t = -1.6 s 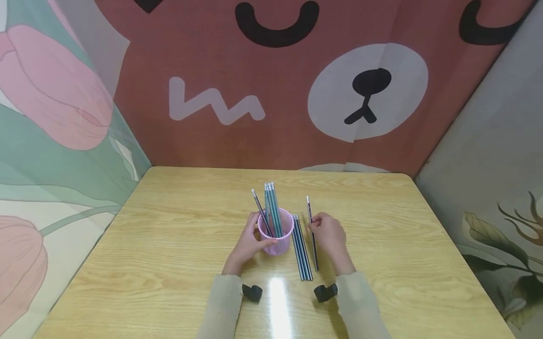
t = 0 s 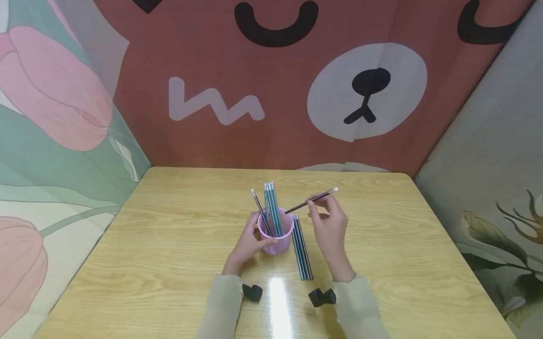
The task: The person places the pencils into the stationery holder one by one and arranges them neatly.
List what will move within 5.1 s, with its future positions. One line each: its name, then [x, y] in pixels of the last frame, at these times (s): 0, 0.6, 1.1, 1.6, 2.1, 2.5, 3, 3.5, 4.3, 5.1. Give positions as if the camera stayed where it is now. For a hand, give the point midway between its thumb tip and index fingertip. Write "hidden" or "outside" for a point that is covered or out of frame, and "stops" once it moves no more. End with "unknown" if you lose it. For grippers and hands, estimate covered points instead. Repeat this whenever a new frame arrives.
dark striped pencil: [311, 201] [294, 209] [291, 215] [284, 209] [278, 210] stops
dark striped pencil: [305, 248] [305, 248] [305, 248] [305, 248] [305, 248] [305, 248] [304, 249] [304, 249] [322, 207] [299, 209]
right hand: [312, 199] [296, 208] [293, 212] [295, 208] [301, 217] [303, 238] [301, 242] [302, 242] [325, 203] [300, 208]

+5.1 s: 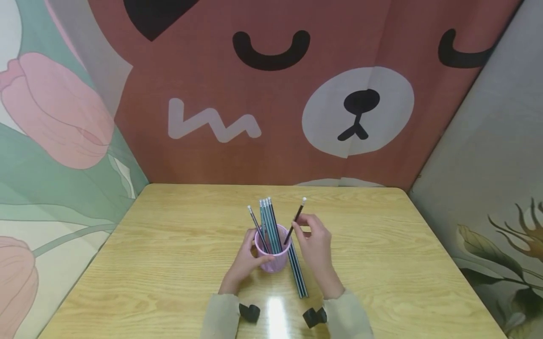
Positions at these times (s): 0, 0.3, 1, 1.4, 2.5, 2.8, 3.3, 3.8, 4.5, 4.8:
dark striped pencil: [294, 222] [290, 225] [271, 222] stops
teal pencil: [299, 265] [299, 265] [299, 265] [299, 265] [299, 265] [299, 265] [297, 264] [299, 262] [307, 237] [308, 229]
right hand: [296, 222] [291, 228] [292, 230] [299, 234] [295, 261] [297, 262] [298, 263] [301, 259] [311, 235] [311, 227]

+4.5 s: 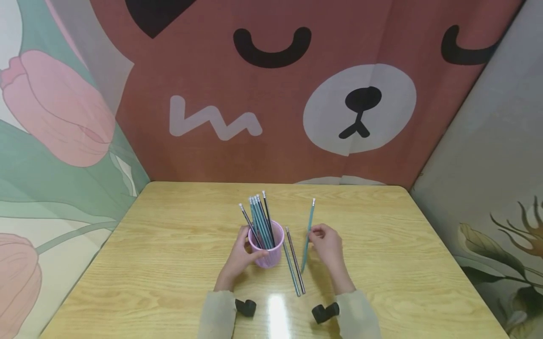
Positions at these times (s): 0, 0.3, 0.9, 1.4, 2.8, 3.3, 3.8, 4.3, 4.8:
teal pencil: [308, 235] [309, 227] [302, 213] [291, 215] [277, 220] stops
dark striped pencil: [295, 261] [295, 261] [295, 261] [295, 261] [295, 261] [295, 261] [295, 261] [299, 260] [305, 238]
right hand: [312, 233] [312, 226] [303, 215] [293, 216] [286, 228] [295, 240] [295, 250] [298, 251] [308, 228]

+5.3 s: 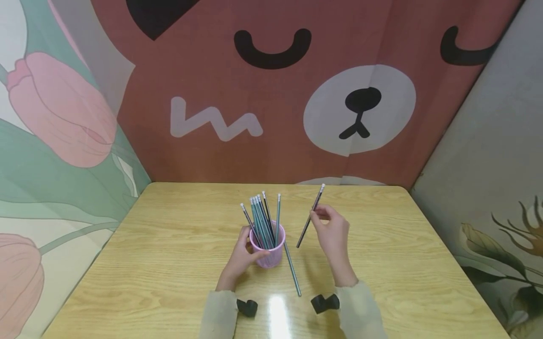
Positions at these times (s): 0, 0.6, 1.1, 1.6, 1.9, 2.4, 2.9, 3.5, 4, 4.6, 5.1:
dark striped pencil: [311, 216] [303, 209] [287, 221] [283, 224] [281, 221] [274, 221] stops
teal pencil: [291, 264] [291, 264] [291, 264] [291, 264] [291, 264] [291, 264] [291, 263] [297, 254] [302, 234] [306, 214] [297, 215]
right hand: [315, 211] [306, 208] [290, 220] [285, 227] [285, 227] [293, 235] [291, 257] [297, 249] [305, 230] [310, 216] [300, 216]

